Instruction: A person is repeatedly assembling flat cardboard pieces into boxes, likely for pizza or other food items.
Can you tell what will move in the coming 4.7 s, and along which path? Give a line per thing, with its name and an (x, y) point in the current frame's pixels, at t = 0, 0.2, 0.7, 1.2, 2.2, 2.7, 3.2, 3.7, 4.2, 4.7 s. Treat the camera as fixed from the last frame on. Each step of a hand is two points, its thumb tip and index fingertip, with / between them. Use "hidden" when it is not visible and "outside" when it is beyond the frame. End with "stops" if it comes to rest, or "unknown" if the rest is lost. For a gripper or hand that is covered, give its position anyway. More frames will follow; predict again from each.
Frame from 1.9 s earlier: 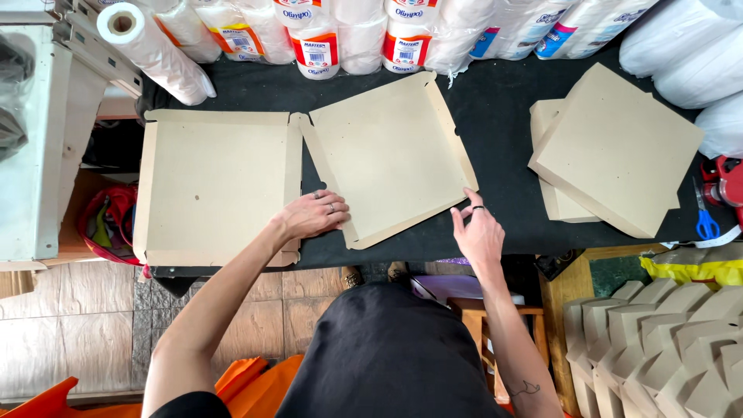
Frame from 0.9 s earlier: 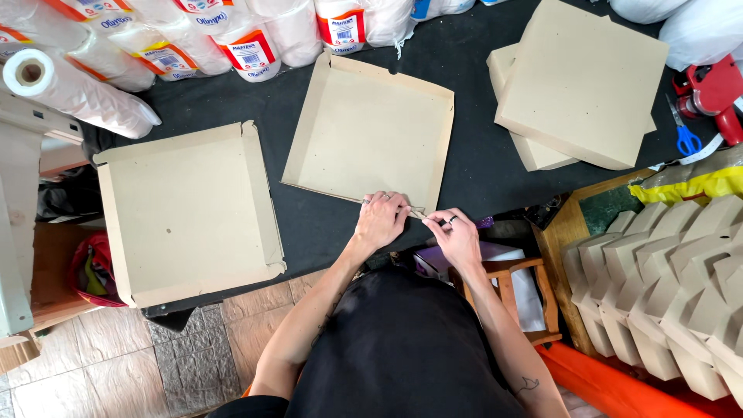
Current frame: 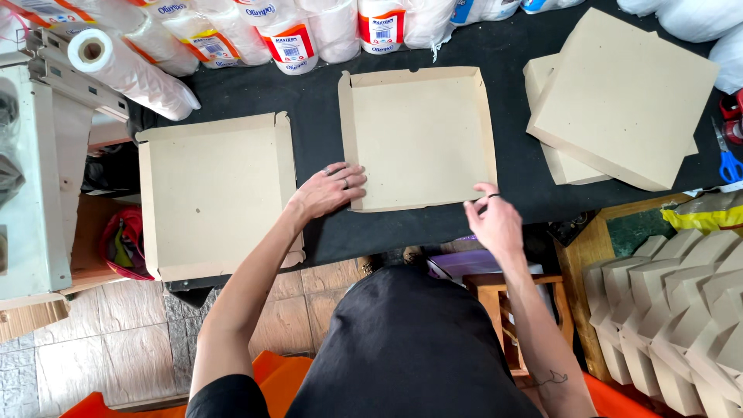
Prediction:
tan cardboard box piece: (418, 139) (417, 144) (386, 141) (382, 139) (392, 141) (377, 142) (373, 142) (386, 147) (470, 118) (576, 118)
left hand: (353, 193)/(361, 190) (369, 212)/(368, 203) (425, 217)/(419, 216) (421, 214)/(425, 212) (364, 213)/(352, 200) (419, 207)/(410, 205) (422, 204)/(417, 205) (442, 203)/(441, 204) (393, 141)/(410, 122) (540, 58)/(530, 46)
right hand: (463, 207)/(470, 192) (416, 236)/(413, 213) (431, 230)/(437, 211) (430, 219)/(432, 217) (390, 246)/(387, 218) (434, 218)/(438, 210) (428, 210)/(430, 209) (448, 232)/(458, 197) (525, 184)/(516, 183) (650, 168)/(658, 170)

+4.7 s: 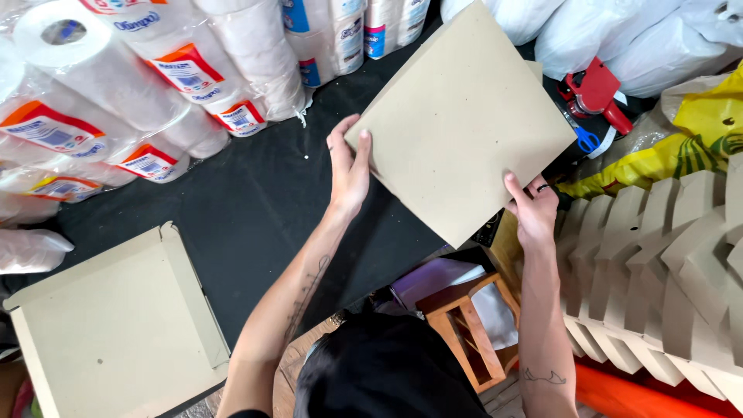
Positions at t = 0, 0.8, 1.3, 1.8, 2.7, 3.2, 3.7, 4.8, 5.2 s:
tan cardboard box piece: (461, 125) (482, 111) (470, 131) stops
tan cardboard box piece with dark spot: (116, 331) (116, 331) (116, 331) (116, 331) (125, 332) (112, 339) outside (197, 275) (254, 249)
left hand: (361, 132)/(354, 119) (404, 79)/(389, 76) (297, 273)/(299, 261) (215, 407)/(205, 392) (223, 393)/(204, 384) (198, 402)/(193, 398) outside outside (222, 354)/(209, 360)
right hand: (511, 176)/(521, 172) (523, 152)/(548, 155) (359, 275)/(358, 273) (243, 388)/(236, 381) (236, 391)/(220, 381) (223, 400)/(207, 394) (221, 397)/(216, 383) (271, 295)/(275, 284) (337, 256)/(336, 232)

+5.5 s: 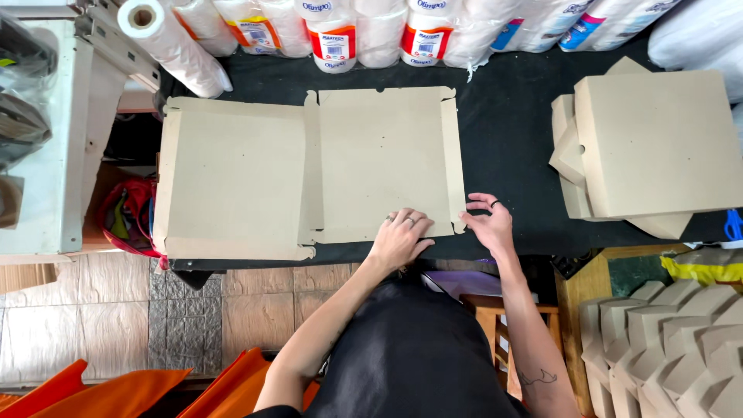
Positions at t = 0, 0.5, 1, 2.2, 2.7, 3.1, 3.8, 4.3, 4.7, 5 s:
tan cardboard box piece with dark spot: (383, 165) (400, 162) (397, 161) (407, 156) (410, 151) (418, 145) (418, 146) (420, 155) (412, 155) (419, 153)
left hand: (433, 237)/(428, 223) (454, 219)/(452, 220) (452, 217)/(451, 218) (375, 231)/(371, 222) (436, 234)/(428, 232) (452, 219)/(444, 221) (397, 198)/(398, 199) (369, 216)/(369, 209) (434, 238)/(425, 234) (446, 229)/(441, 231)
right hand: (463, 218)/(471, 197) (482, 223)/(481, 213) (470, 219)/(467, 213) (412, 243)/(409, 230) (449, 242)/(454, 240) (466, 232)/(467, 229) (468, 230)/(468, 228) (499, 207)/(491, 211) (446, 248)/(455, 223) (458, 239)/(459, 236)

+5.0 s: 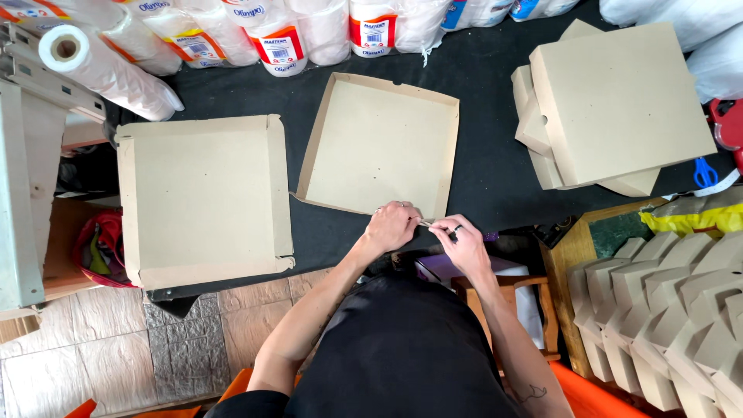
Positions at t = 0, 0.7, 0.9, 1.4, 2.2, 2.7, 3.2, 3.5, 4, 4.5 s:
tan cardboard box piece with dark spot: (381, 147) (375, 150) (382, 150) (378, 151) (371, 143) (381, 154) (495, 124) (601, 108) outside (713, 60)
left hand: (421, 219)/(417, 222) (385, 211)/(387, 211) (323, 196)/(332, 190) (376, 224)/(367, 215) (408, 215)/(405, 215) (436, 220)/(431, 220) (368, 177)/(378, 155) (438, 155)/(417, 121) (584, 99)/(555, 93) (570, 108)/(540, 115)
right hand: (432, 229)/(433, 225) (431, 228)/(434, 216) (448, 215)/(448, 209) (426, 221)/(427, 198) (419, 221)/(420, 220) (454, 204)/(450, 204) (503, 194)/(488, 186) (580, 193)/(582, 182) outside (708, 112)/(735, 103)

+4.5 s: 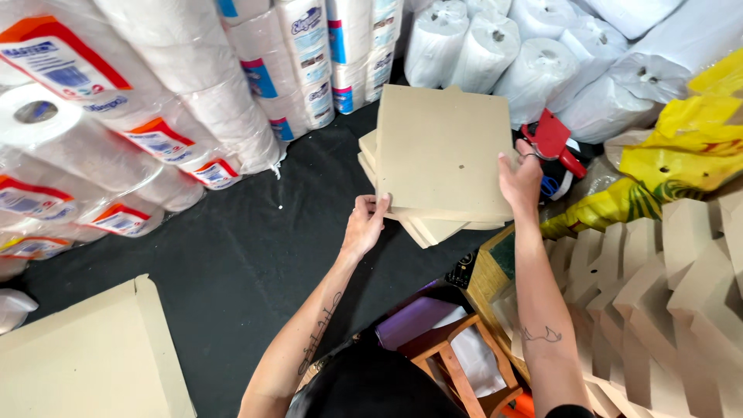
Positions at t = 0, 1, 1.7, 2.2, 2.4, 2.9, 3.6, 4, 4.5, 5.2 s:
tan cardboard box piece with dark spot: (445, 153) (412, 180) stops
tan cardboard box piece: (87, 366) (87, 366) (91, 389) (91, 388) (86, 392) (86, 389) (55, 399) outside (222, 302) (243, 298)
left hand: (388, 197)/(376, 203) outside outside outside outside outside outside outside outside (303, 362)/(292, 350)
right hand: (502, 158)/(519, 144) outside outside outside outside outside outside outside (274, 318)/(285, 293) (322, 314)/(313, 310)

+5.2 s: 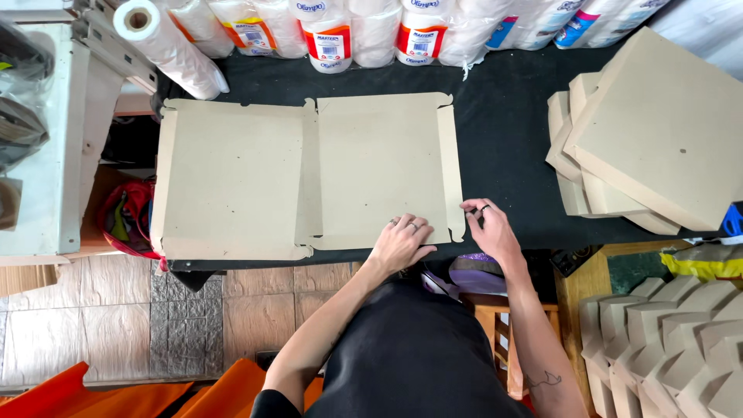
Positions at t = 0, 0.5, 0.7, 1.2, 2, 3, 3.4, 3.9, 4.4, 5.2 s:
tan cardboard box piece: (383, 171) (384, 164) (381, 162) (392, 159) (410, 168) (405, 161) (411, 165) (408, 162) (410, 149) (407, 150)
left hand: (435, 244)/(427, 230) (439, 223)/(437, 224) (439, 222)/(437, 221) (340, 234)/(361, 225) (427, 256)/(420, 251) (455, 228)/(452, 220) (351, 210)/(368, 194) (393, 236)/(385, 226) (447, 221)/(438, 220) (434, 218)/(434, 215)
right hand: (469, 215)/(463, 207) (459, 225)/(459, 222) (449, 226)/(448, 223) (471, 211)/(471, 204) (437, 268)/(440, 256) (465, 232)/(463, 229) (478, 223)/(483, 218) (480, 212)/(499, 184) (460, 237)/(463, 228) (457, 226)/(457, 224)

